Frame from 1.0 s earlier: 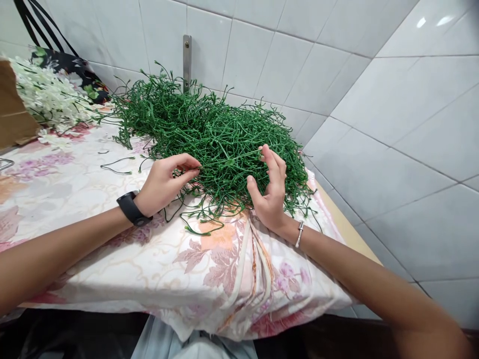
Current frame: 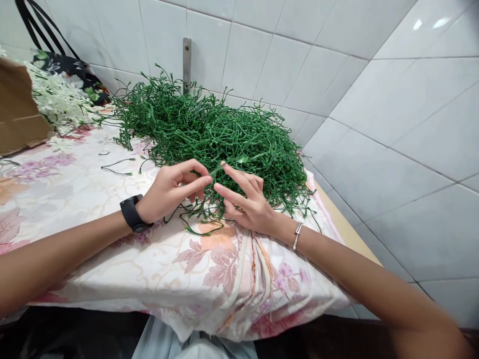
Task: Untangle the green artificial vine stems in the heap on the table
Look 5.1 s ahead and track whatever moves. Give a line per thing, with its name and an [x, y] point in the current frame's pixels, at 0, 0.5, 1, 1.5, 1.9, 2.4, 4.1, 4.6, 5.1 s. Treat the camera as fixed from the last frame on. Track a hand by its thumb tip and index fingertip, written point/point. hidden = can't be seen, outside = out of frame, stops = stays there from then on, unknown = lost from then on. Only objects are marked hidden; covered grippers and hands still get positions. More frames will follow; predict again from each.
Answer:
long green artificial vine stem: [239, 162] [278, 153] [322, 168] outside [286, 42] [244, 83] [91, 90] hidden hidden
left hand: [212, 181]/[208, 180] [205, 165]/[213, 172] [211, 181]/[212, 179] [217, 195]/[220, 194] [214, 194]/[219, 193] [219, 198]/[219, 200] [221, 203]/[223, 198] [220, 205]/[223, 200] [221, 206]/[217, 204]
right hand: [231, 200]/[218, 184] [247, 181]/[262, 146] [248, 184]/[265, 149] [335, 103]/[425, 21] [302, 65]/[294, 68] [265, 88]/[266, 85] [103, 89]/[104, 93] [122, 111]/[113, 106] [145, 61]/[131, 59]

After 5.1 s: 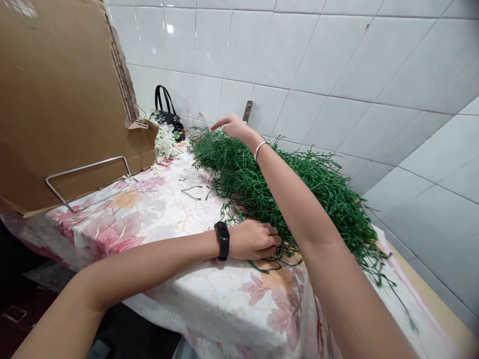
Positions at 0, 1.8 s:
left hand: [279, 251]/[272, 248] [280, 218]/[287, 195]

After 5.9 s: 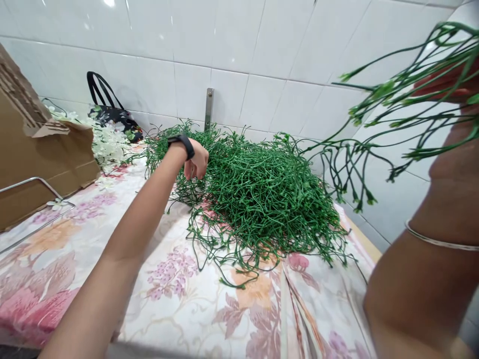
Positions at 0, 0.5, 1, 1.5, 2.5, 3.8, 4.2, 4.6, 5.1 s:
bunch of green artificial vine sprigs: hidden hidden hidden outside outside [199, 189] [220, 205] [239, 217] [239, 232]
left hand: [203, 177]/[205, 178] [214, 182]/[219, 181] [225, 143]/[222, 137] [259, 211]/[272, 176] [259, 206]/[266, 187] unknown

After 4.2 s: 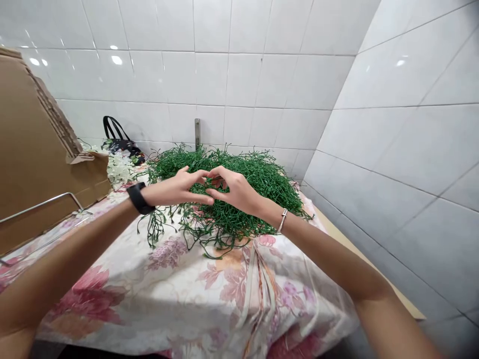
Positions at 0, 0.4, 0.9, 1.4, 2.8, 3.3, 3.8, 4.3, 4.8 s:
bunch of green artificial vine sprigs: [196, 191] [212, 201] [213, 212] [216, 227] [216, 234] [216, 236] [221, 232] [221, 236] [219, 233]
left hand: [209, 202]/[217, 177] [224, 207]/[226, 197] [218, 215]/[219, 210] [218, 225]/[214, 228] [220, 232]/[214, 234] [220, 229]/[214, 231] [223, 226]/[225, 223] [222, 230]/[225, 224] [219, 226]/[219, 220]
right hand: [210, 190]/[208, 179] [221, 205]/[219, 193] [222, 213]/[219, 204] [222, 224]/[224, 226] [222, 234]/[224, 235] [222, 232]/[224, 234] [228, 228]/[229, 230] [228, 230]/[231, 234] [225, 227]/[226, 229]

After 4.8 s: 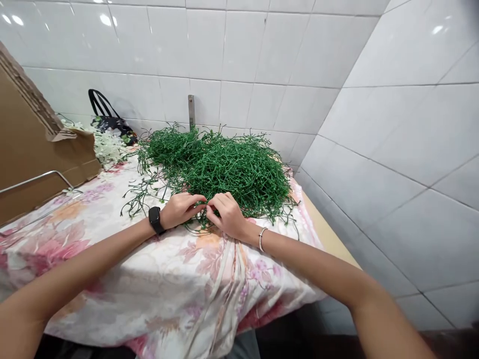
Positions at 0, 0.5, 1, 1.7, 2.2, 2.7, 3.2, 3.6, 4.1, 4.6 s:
bunch of green artificial vine sprigs: [203, 212] [200, 213] [205, 211] [193, 199] [203, 214] [200, 211] [202, 217] [208, 217] [197, 207] [195, 208]
left hand: [203, 206]/[205, 200] [199, 205]/[202, 204] [204, 200]/[201, 204] [196, 190]/[195, 186] [202, 209]/[205, 206] [200, 203]/[202, 202] [202, 211]/[206, 206] [207, 212]/[203, 215] [199, 198]/[202, 197] [198, 197]/[201, 196]
right hand: [208, 207]/[210, 209] [205, 208]/[208, 208] [211, 200]/[217, 206] [231, 194]/[224, 195] [208, 215]/[210, 212] [211, 211]/[210, 209] [209, 216]/[210, 212] [210, 211]/[217, 219] [218, 202]/[228, 210] [231, 195]/[233, 207]

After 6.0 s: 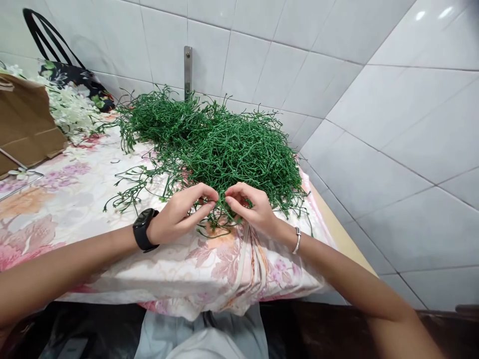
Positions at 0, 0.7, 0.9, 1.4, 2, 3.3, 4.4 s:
bunch of green artificial vine sprigs: [217, 209] [214, 213] [214, 213] [214, 214] [214, 215] [211, 211] [213, 219]
left hand: [211, 204]/[218, 202] [222, 214]/[215, 208] [220, 212]/[216, 210] [219, 217]/[210, 218] [218, 214]/[207, 220] [218, 216]/[225, 203] [220, 217]/[212, 222]
right hand: [228, 200]/[227, 197] [226, 208]/[225, 207] [225, 211]/[223, 209] [222, 215]/[227, 216] [223, 212]/[229, 220] [226, 214]/[225, 212] [224, 218]/[227, 215]

